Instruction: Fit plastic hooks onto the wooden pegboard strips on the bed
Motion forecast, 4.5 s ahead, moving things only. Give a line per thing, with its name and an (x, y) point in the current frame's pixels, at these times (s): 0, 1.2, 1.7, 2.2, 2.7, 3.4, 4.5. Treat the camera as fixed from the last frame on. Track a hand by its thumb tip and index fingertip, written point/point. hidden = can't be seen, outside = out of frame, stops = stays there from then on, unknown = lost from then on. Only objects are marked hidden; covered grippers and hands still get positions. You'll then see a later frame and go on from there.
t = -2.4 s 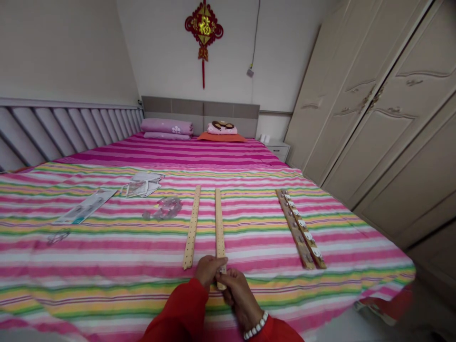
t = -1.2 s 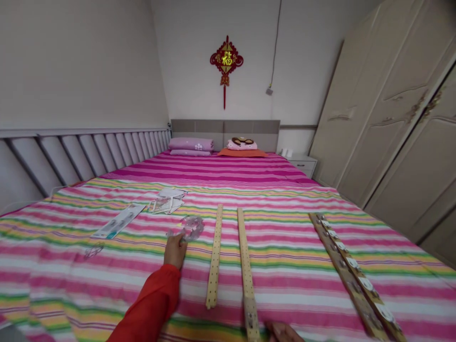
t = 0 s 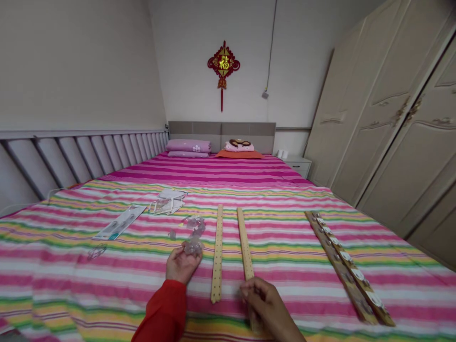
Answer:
clear plastic adhesive hook: (194, 248) (204, 249) (223, 250) (239, 269) (249, 276) (256, 279) (252, 279)
left hand: (185, 248)/(183, 245) (189, 247)/(188, 243) (197, 243)/(197, 239) (233, 271)/(236, 267) (244, 270)/(239, 269) (252, 275)/(247, 267) (250, 272)/(246, 272)
right hand: (242, 285)/(243, 292) (205, 242)/(206, 243) (224, 244)/(226, 244) (244, 266)/(246, 262) (259, 275)/(258, 286) (264, 275)/(261, 275) (256, 274)/(257, 275)

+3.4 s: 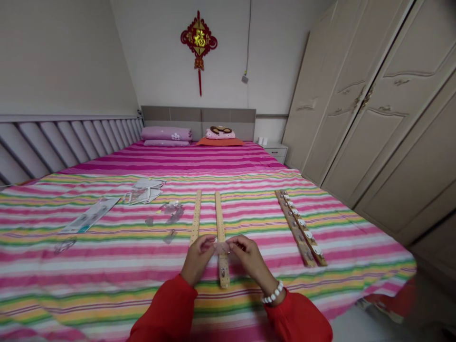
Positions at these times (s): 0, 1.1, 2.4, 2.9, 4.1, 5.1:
clear plastic adhesive hook: (170, 237) (170, 237) (170, 237) (170, 237) (165, 236) (192, 234)
left hand: (220, 245)/(216, 240) (221, 244)/(218, 245) (220, 247)/(216, 246) (225, 245)/(217, 248) (175, 233)/(171, 233) (193, 228)/(188, 227)
right hand: (229, 244)/(227, 245) (225, 245)/(227, 246) (225, 249)/(227, 248) (221, 253)/(226, 245) (229, 249)/(228, 244) (230, 240)/(228, 242)

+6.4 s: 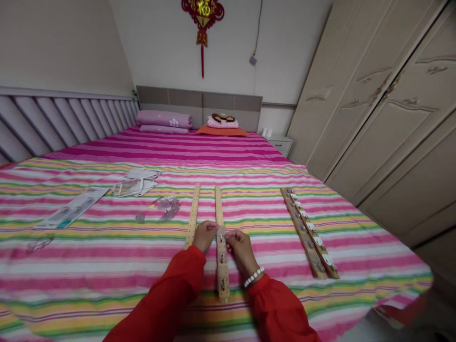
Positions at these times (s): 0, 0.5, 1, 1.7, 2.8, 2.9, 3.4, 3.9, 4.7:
left hand: (219, 227)/(218, 227) (218, 229)/(217, 229) (217, 230)/(214, 230) (220, 239)/(219, 232) (223, 243)/(220, 230) (223, 243)/(220, 230) (223, 244)/(220, 230) (223, 244)/(220, 229) (219, 238)/(217, 228)

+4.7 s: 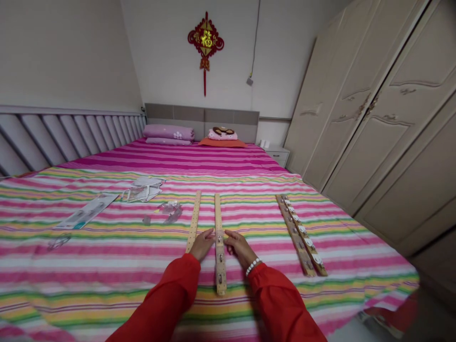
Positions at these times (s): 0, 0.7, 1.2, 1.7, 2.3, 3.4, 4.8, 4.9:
clear plastic adhesive hook: hidden hidden hidden hidden hidden (166, 219) (208, 235) (215, 239)
left hand: (218, 238)/(216, 230) (220, 252)/(214, 248) (220, 258)/(216, 250) (219, 262)/(215, 251) (224, 264)/(214, 250) (172, 219)/(171, 219) (195, 241)/(202, 237) (201, 244)/(208, 242)
right hand: (224, 240)/(223, 231) (223, 249)/(225, 236) (222, 248)/(225, 235) (214, 248)/(222, 229) (222, 260)/(223, 233) (226, 244)/(226, 239) (228, 226)/(222, 229) (226, 226)/(220, 234)

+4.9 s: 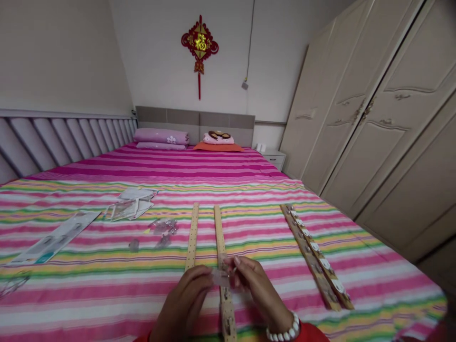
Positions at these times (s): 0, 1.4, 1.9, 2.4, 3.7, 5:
clear plastic adhesive hook: (221, 277) (222, 242) (222, 247) stops
left hand: (204, 288)/(214, 285) (221, 245)/(217, 244) (218, 247)/(216, 246) (218, 249)/(216, 245) (225, 251)/(223, 243) (165, 240)/(163, 244)
right hand: (235, 259)/(226, 267) (225, 241)/(227, 244) (225, 244)/(227, 247) (225, 246)/(227, 245) (225, 252)/(220, 239) (228, 242)/(227, 238)

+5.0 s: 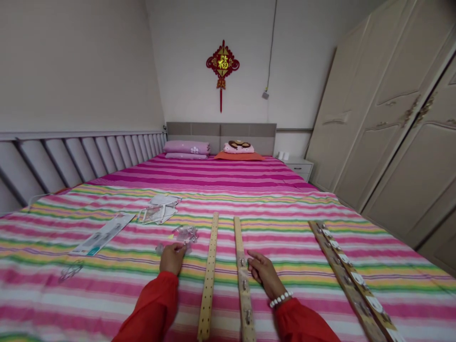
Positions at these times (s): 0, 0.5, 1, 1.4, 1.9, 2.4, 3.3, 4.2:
clear plastic adhesive hook: hidden hidden (179, 250) (176, 250) (206, 249) (236, 261) (242, 256) (243, 243)
left hand: (186, 246)/(184, 250) (188, 247)/(183, 250) (189, 245)/(185, 249) (178, 248)/(178, 249) (204, 248)/(204, 248) (232, 258)/(236, 257) (240, 257)/(238, 253) (241, 233)/(238, 230)
right hand: (248, 257)/(247, 251) (248, 258)/(247, 254) (248, 257)/(247, 254) (248, 257)/(247, 255) (252, 251)/(249, 248) (247, 249)/(239, 253) (246, 256)/(244, 252) (246, 241)/(248, 242)

